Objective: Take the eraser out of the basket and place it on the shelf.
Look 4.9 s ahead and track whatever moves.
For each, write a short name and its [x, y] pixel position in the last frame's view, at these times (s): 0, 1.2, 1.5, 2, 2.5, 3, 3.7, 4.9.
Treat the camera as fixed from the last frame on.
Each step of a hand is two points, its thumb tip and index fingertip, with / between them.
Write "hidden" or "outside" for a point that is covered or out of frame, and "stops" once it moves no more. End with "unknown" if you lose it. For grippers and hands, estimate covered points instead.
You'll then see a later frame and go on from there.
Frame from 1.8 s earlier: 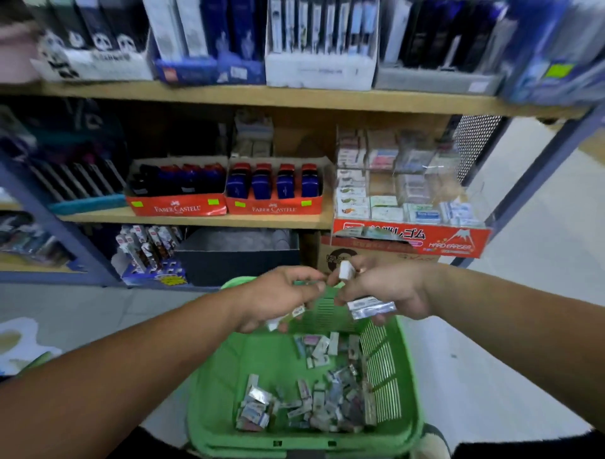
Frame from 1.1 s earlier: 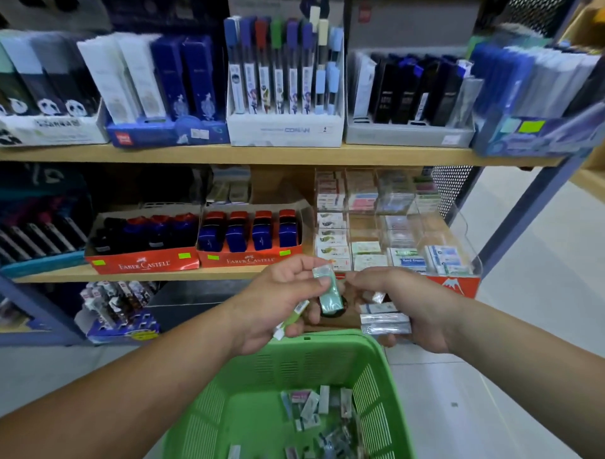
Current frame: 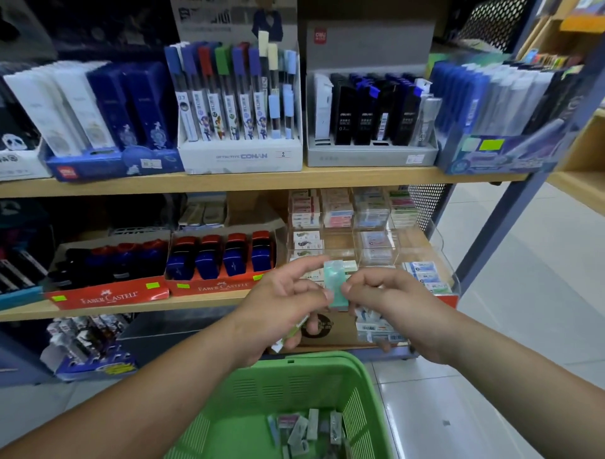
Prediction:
translucent teal eraser: [335, 283] [377, 233] stops
white eraser with pale print: [280, 343] hidden hidden hidden [369, 250] [327, 248] [335, 253] hidden
white eraser with green stripe: hidden hidden hidden [384, 251] [403, 245] [386, 247] [389, 249] [393, 257]
handful of wrapped erasers: [376, 326] [429, 282] [425, 286] [404, 288] [414, 288] [399, 293] [402, 294] [412, 298]
left hand: [331, 295]/[334, 262] [354, 233]/[364, 235] [376, 205]/[380, 206] [376, 205]/[402, 217] [358, 244]/[365, 233] [325, 247]/[334, 240] [326, 252]/[332, 241] [341, 265]/[328, 274]
right hand: [340, 286]/[345, 304] [422, 248]/[421, 258] [410, 243]/[409, 259] [385, 246]/[387, 253] [403, 239]/[402, 250] [385, 246]/[391, 249] [388, 249]/[395, 252] [392, 253]/[395, 256]

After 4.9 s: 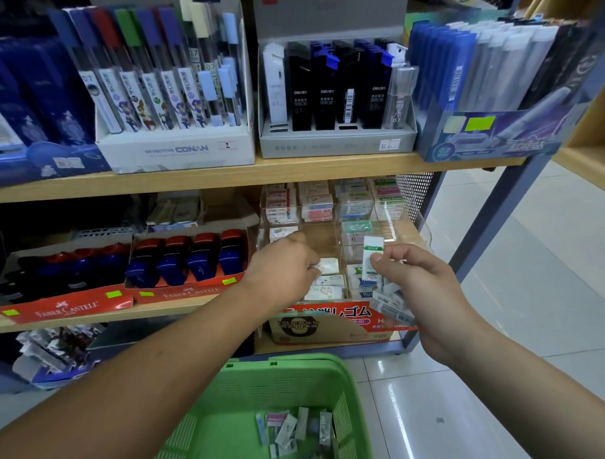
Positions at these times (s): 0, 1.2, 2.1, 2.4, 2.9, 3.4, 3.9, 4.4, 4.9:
white eraser with green stripe: [372, 257] [348, 271] [344, 234] [391, 241] [420, 274] hidden hidden hidden hidden
handful of wrapped erasers: [392, 305] [387, 305] [431, 273] [477, 279] [474, 283] [432, 292] [392, 289] [342, 275] [337, 281]
white eraser with green fruit picture: hidden hidden hidden hidden hidden [426, 257] [349, 278] [259, 223] [285, 243]
left hand: [318, 266]/[304, 276] [330, 272]/[338, 263] [329, 245]/[334, 229] [371, 247]/[376, 235] [401, 266]/[408, 267] [417, 264]/[409, 243] [347, 288]/[348, 275] [264, 224]/[253, 217] [280, 240]/[288, 236]
right hand: [370, 254]/[375, 256] [360, 256]/[360, 246] [421, 240]/[416, 243] [461, 243]/[474, 244] [487, 228]/[458, 252] [425, 277]/[416, 238] [386, 277]/[370, 247] [337, 266]/[321, 242] [335, 272]/[318, 248]

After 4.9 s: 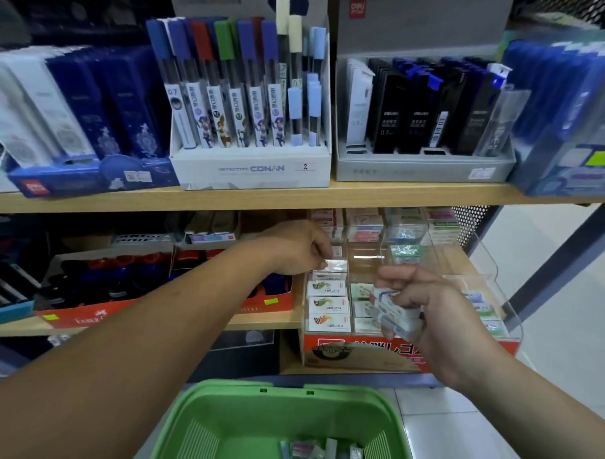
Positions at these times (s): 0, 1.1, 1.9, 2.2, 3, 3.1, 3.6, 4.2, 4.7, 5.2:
handful of wrapped erasers: [396, 314] [448, 308] [529, 312] [521, 324] hidden hidden hidden hidden hidden hidden
white eraser with blue label: hidden [370, 284] [479, 294] hidden hidden hidden [474, 295] stops
white eraser with orange fruit picture: hidden hidden hidden [512, 295] [411, 279] [395, 269] [354, 281] [330, 247] [330, 249] hidden
clear eraser with green label: hidden hidden hidden hidden [430, 323] [437, 322] [409, 325] [397, 311] [396, 309] [378, 305]
left hand: [328, 262]/[335, 258] [352, 291]/[359, 273] [462, 284]/[472, 282] [479, 272]/[486, 280] [403, 294]/[399, 287] [396, 297]/[385, 277] [366, 301]/[366, 277] [323, 240]/[325, 238] [322, 235]/[333, 235] [378, 282]/[386, 273]
right hand: [394, 304]/[374, 276] [432, 283]/[435, 262] [524, 297]/[524, 279] [509, 295]/[521, 265] [425, 299]/[419, 278] [423, 293]/[414, 280] [379, 286]/[372, 281] [381, 299]/[368, 279] [381, 295]/[367, 274] [378, 302]/[369, 270]

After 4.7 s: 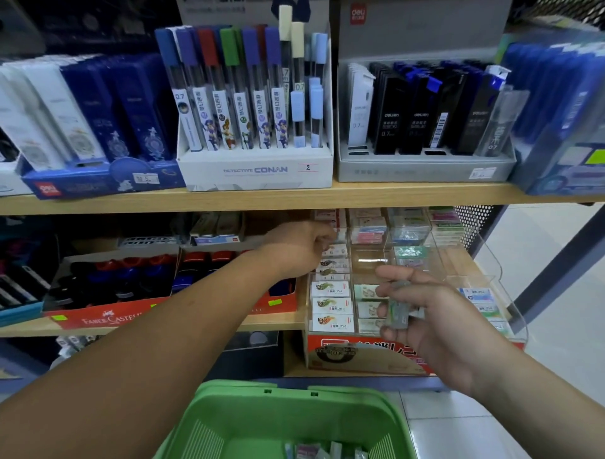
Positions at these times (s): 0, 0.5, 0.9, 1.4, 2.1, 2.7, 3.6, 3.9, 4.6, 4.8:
clear eraser with green label: [399, 309] [381, 305] [369, 273] [417, 250] [418, 256] hidden hidden hidden hidden hidden
white eraser with orange fruit picture: hidden [410, 321] [445, 307] [488, 290] [493, 285] [464, 290] [313, 273] [325, 244] [338, 254] [331, 254]
left hand: [325, 236]/[336, 236] [381, 282]/[389, 273] [359, 271]/[352, 273] [413, 243]/[416, 240] [409, 262]/[418, 260] [452, 273]/[457, 272] [308, 267]/[305, 255] [321, 240]/[315, 233] [328, 258]/[339, 251] [326, 256]/[329, 238]
right hand: [384, 294]/[370, 274] [381, 302]/[372, 270] [420, 316]/[411, 284] [464, 297]/[463, 286] [483, 280]/[472, 271] [474, 301]/[465, 272] [347, 309]/[355, 290] [355, 278]/[358, 267] [360, 284]/[363, 273] [357, 293]/[360, 282]

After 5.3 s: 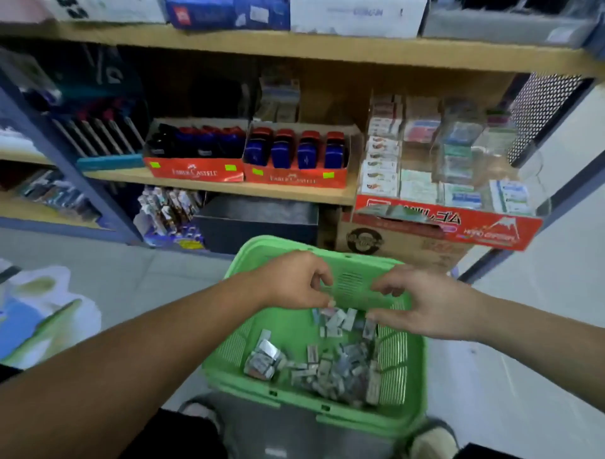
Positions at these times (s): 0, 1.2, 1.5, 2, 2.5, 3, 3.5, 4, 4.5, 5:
translucent lilac eraser: hidden hidden hidden hidden [351, 307] [388, 231] [428, 188] [473, 130] [468, 150] [468, 150]
handful of white and green erasers: hidden [346, 375] [341, 353] [349, 345] [373, 290] [449, 198] [474, 208] [515, 188] [521, 188] [487, 188]
white eraser with small picture: hidden hidden hidden hidden [304, 307] [339, 222] [386, 187] [417, 170] [446, 153] [472, 138]
white eraser with green sleeve: hidden hidden hidden hidden [283, 325] [307, 263] [373, 183] [396, 172] [417, 162] [436, 153]
left hand: [334, 302]/[329, 284] [291, 416]/[310, 389] [304, 424]/[310, 396] [306, 379]/[313, 373] [342, 289]/[354, 292] [373, 246]/[369, 237] [416, 197]/[412, 180] [465, 133]/[466, 123] [478, 132]/[470, 130] [491, 108]/[501, 124]
right hand: [365, 315]/[369, 295] [343, 392]/[337, 373] [331, 363]/[334, 351] [335, 334]/[345, 326] [346, 278]/[358, 259] [411, 180]/[420, 156] [445, 162]/[430, 177] [501, 151]/[506, 157] [508, 149]/[511, 158] [475, 144]/[460, 162]

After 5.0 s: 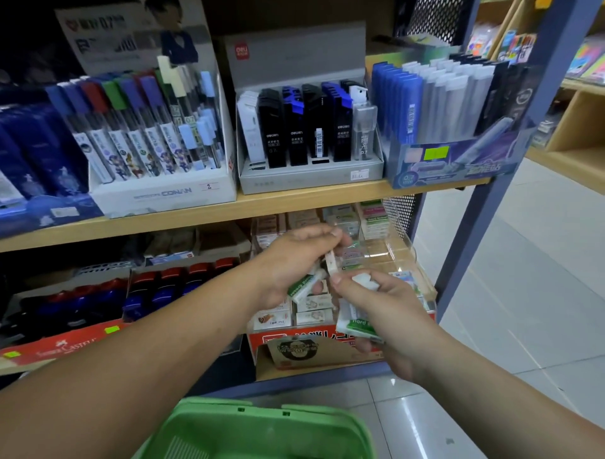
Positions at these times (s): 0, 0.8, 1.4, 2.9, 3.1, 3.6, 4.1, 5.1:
handful of white and green erasers: [359, 314] [368, 314] [336, 317] [301, 313] [311, 305] [338, 309] [385, 295] [382, 299]
white eraser with small picture: [332, 264] [346, 264] [260, 265] hidden hidden hidden hidden hidden
pale blue eraser: hidden hidden hidden [266, 288] [275, 284] [310, 260] [342, 235] [348, 241]
white eraser with green sleeve: [304, 285] [292, 291] hidden [246, 332] [241, 325] hidden hidden hidden
left hand: [339, 232]/[353, 244] [326, 247]/[334, 249] [255, 259]/[257, 246] [257, 242]/[303, 261] [267, 249]/[292, 273] [308, 255]/[311, 241] [340, 234]/[329, 234] [341, 243]/[344, 235]
right hand: [331, 276]/[331, 286] [347, 278]/[343, 283] [312, 284]/[313, 292] [275, 277]/[275, 283] [287, 277]/[286, 279] [309, 274]/[310, 283] [372, 258]/[373, 258] [366, 265]/[366, 261]

